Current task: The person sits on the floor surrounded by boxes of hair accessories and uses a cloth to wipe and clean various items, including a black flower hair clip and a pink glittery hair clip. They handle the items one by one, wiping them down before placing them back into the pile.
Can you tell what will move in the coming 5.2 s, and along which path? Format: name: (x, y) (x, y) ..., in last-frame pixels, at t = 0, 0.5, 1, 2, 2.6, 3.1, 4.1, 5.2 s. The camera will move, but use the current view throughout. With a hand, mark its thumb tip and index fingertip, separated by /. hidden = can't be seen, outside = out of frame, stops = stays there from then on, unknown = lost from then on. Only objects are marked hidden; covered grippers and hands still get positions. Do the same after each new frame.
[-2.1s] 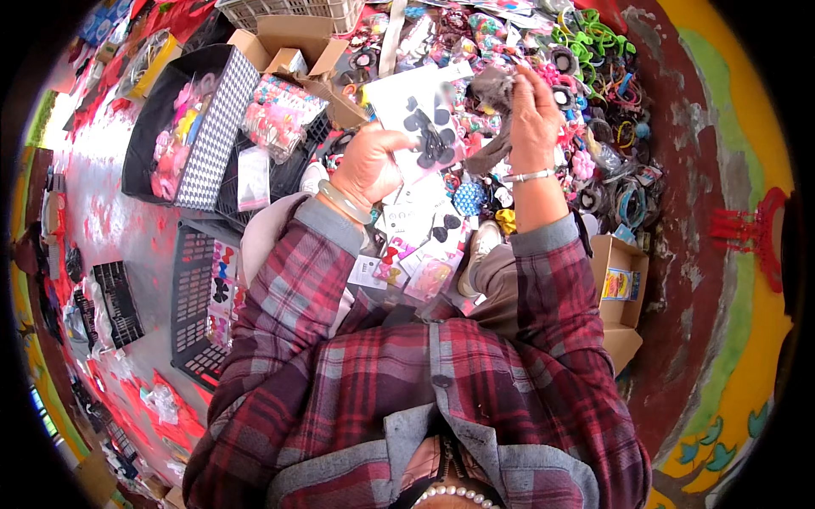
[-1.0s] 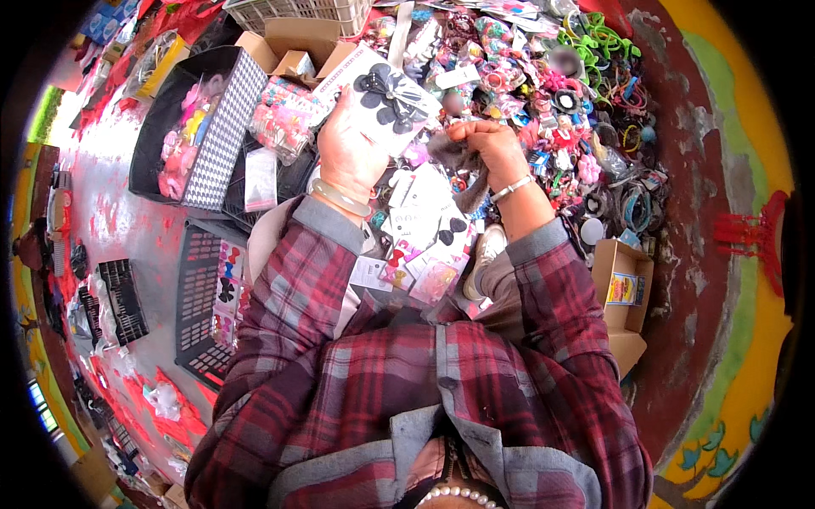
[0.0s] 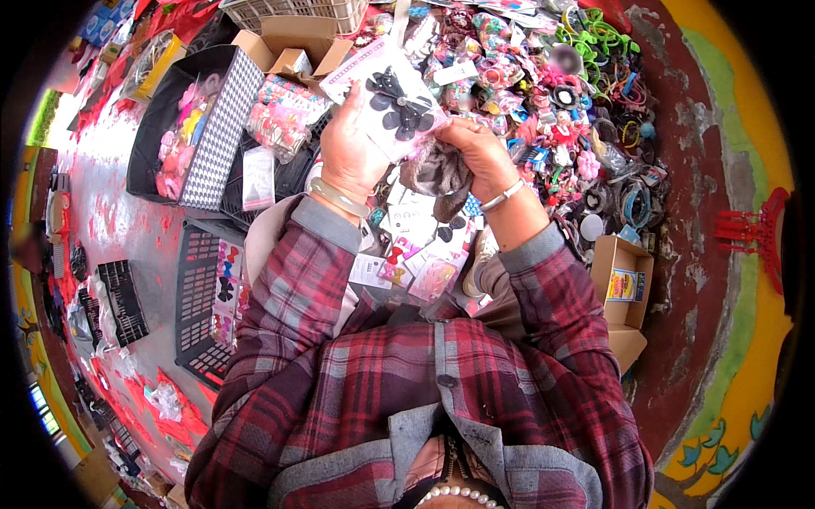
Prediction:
black flower hair clip on card: (392, 101) (394, 101) (459, 132) (258, 324) (292, 300) (283, 302) hidden hidden
grey-brown wiping cloth: (437, 172) (454, 169) (521, 178) (501, 216) (497, 226) (491, 230) hidden (467, 191)
pale pink accessory packet: (434, 279) (434, 279) hidden hidden hidden hidden (429, 284) (448, 193)
left hand: (353, 83)/(392, 72) (353, 78)/(386, 67) (399, 121)/(402, 111) (254, 339)/(253, 337) (283, 324)/(284, 323) (267, 311)/(266, 312) (380, 131)/(380, 163) (370, 130)/(376, 165)
right hand: (438, 127)/(433, 129) (446, 133)/(437, 138) (509, 140)/(513, 145) (497, 180)/(491, 184) (486, 190)/(483, 193) (481, 193)/(476, 193) (439, 251)/(433, 244) (468, 165)/(475, 159)

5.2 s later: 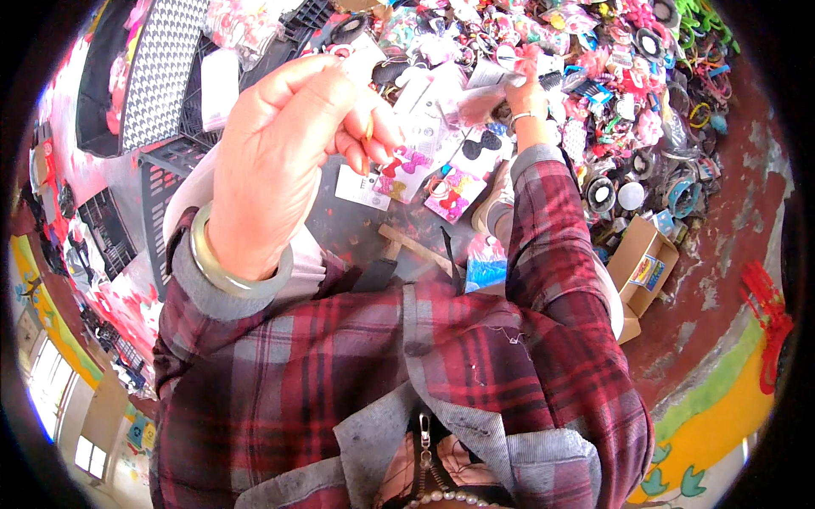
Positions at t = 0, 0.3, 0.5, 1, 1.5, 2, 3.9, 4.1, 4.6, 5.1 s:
grey-brown wiping cloth: (502, 112) (423, 171) (380, 207) (437, 179) (520, 142) (645, 160) (624, 55) (466, 38) (511, 20) (578, 49)
pink glitter bow clips on card: (363, 187) (363, 187) (366, 181) (372, 170) (444, 122) outside hidden hidden hidden hidden
card of red, pink and gold bows: (402, 174) (395, 188) (414, 196) (475, 224) stops
left hand: (339, 54)/(349, 133) (291, 40)/(324, 125) (204, 42)/(230, 104) (172, 58)/(186, 114) (244, 43)/(273, 85) outside/(501, 50) outside outside outside outside
right hand: (511, 82)/(521, 75) (387, 146)/(384, 140) (369, 180)/(374, 170) (396, 172)/(396, 171) (494, 119)/(497, 116) (543, 192)/(554, 204) (713, 95)/(713, 45) (373, 132)/(348, 68) (514, 50)/(542, 3) (560, 70)/(573, 18)

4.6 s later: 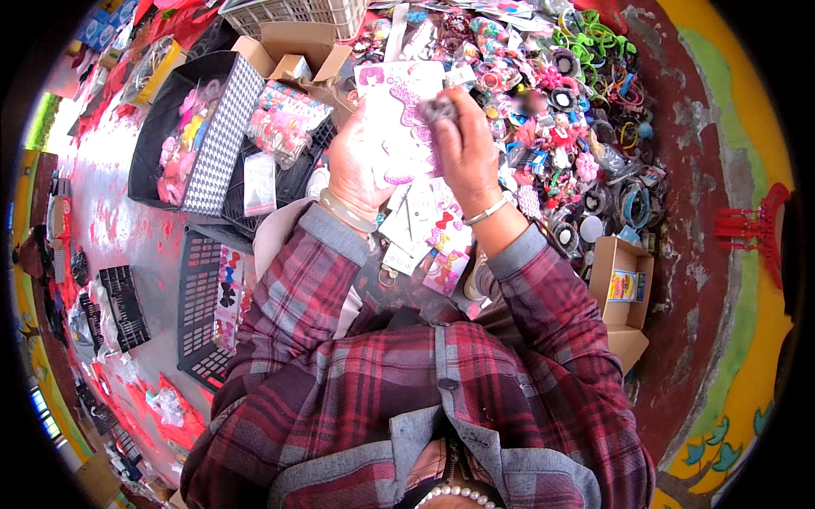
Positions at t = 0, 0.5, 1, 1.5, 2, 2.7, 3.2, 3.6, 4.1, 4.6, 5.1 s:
grey-brown wiping cloth: (438, 112) (469, 113) (388, 148) (404, 131) (424, 109) (481, 136) (470, 170) stops
pink glitter bow clips on card: (402, 122) (421, 113) (390, 102) (393, 145) (418, 161) (381, 119) (425, 95) (434, 94) (420, 92) (409, 97) (404, 102)
left hand: (365, 96)/(404, 82) (377, 94)/(389, 81) (329, 102)/(398, 77) (348, 99)/(412, 85) (378, 105)/(429, 101) (349, 102)/(370, 88) (392, 100)/(411, 95) (409, 115)/(427, 120) (431, 136)/(441, 137) (426, 142)/(429, 127) (425, 144)/(427, 124)
right hand: (440, 124)/(445, 98) (457, 123)/(458, 99) (370, 198)/(363, 143) (412, 147)/(414, 104) (436, 115)/(432, 85) (482, 121)/(489, 105) (483, 106)/(474, 103) (495, 103)/(484, 102) (489, 106)/(473, 105) (472, 113)/(456, 108) (462, 116)/(450, 108)

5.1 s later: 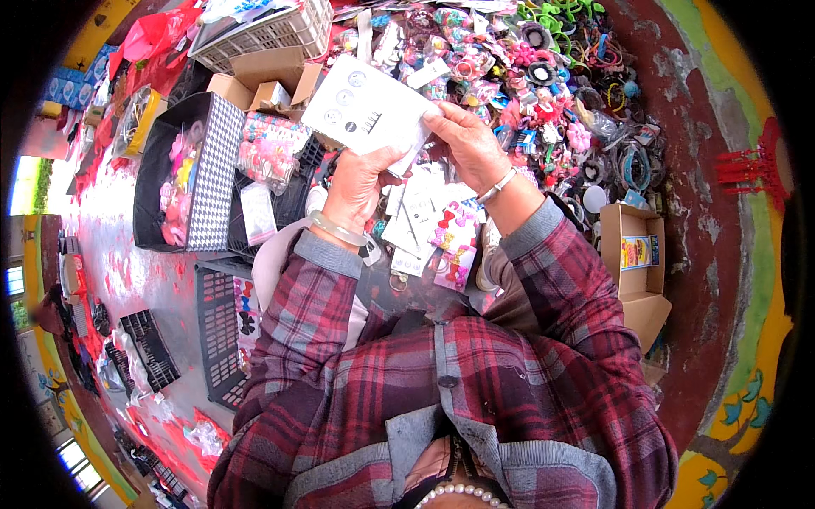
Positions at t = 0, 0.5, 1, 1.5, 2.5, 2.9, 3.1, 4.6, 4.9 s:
pink glitter bow clips on card: (369, 112) (367, 107) (378, 109) (363, 108) (359, 112) (382, 131) (408, 121) (401, 188) (403, 177)
left hand: (398, 149)/(397, 128) (403, 138)/(399, 121) (407, 141)/(403, 123) (406, 142)/(405, 126) (371, 126)/(379, 118) (371, 121)/(397, 134) (354, 115)/(387, 139) (390, 141)/(398, 141) (397, 139)/(401, 135)
right hand: (428, 114)/(416, 108) (406, 134)/(414, 145) (413, 136)/(417, 147) (419, 138)/(420, 143) (431, 119)/(426, 132) (427, 139)/(416, 125) (437, 118)/(435, 110) (428, 140)/(423, 145) (430, 136)/(426, 138)

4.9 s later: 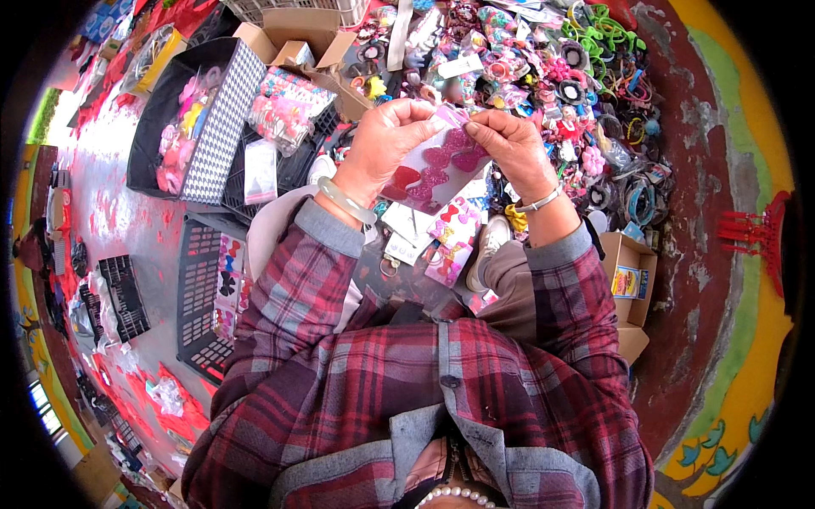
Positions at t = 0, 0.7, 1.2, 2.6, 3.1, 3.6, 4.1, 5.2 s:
pink glitter bow clips on card: (433, 163) (360, 116) (396, 115) (441, 120) (408, 106) (416, 99) (411, 94) (419, 107)
left hand: (437, 123)/(441, 120) (433, 135)/(445, 127) (441, 148)/(453, 140) (438, 148)/(459, 134) (450, 160)/(456, 155) (449, 168)/(454, 163) (444, 161)/(453, 156) (452, 176)/(455, 172)
right hand: (469, 128)/(463, 129) (457, 140)/(459, 126) (465, 145)/(466, 142) (470, 130)/(471, 130) (459, 139)/(465, 154) (462, 144)/(457, 156) (454, 145)/(454, 151) (463, 150)/(465, 154)

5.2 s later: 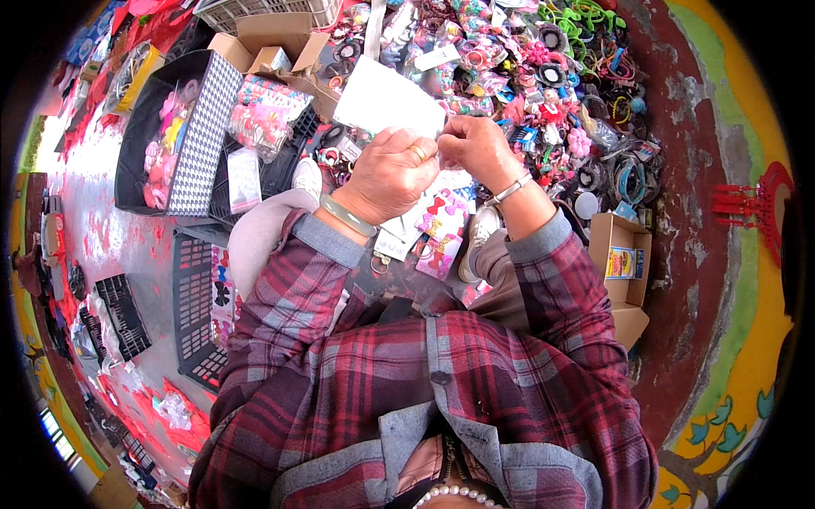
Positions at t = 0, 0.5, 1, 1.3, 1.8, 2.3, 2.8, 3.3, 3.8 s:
pink glitter bow clips on card: (388, 102) (429, 119) (418, 174) (414, 176) (415, 178) (416, 173) (415, 179) (419, 185) (419, 187)
left hand: (427, 168)/(430, 164) (430, 145)/(429, 117) (426, 134)/(433, 122) (421, 134)/(427, 122) (430, 136)/(434, 125) (420, 125)/(424, 118) (424, 136)/(426, 121) (425, 129)/(430, 120) (434, 144)/(439, 126)
right hand: (438, 141)/(441, 145) (462, 122)/(467, 120) (460, 127)/(464, 124) (456, 132)/(456, 125) (449, 129)/(448, 121) (457, 131)/(458, 119) (459, 120)/(462, 116) (442, 134)/(442, 116) (453, 125)/(454, 120)

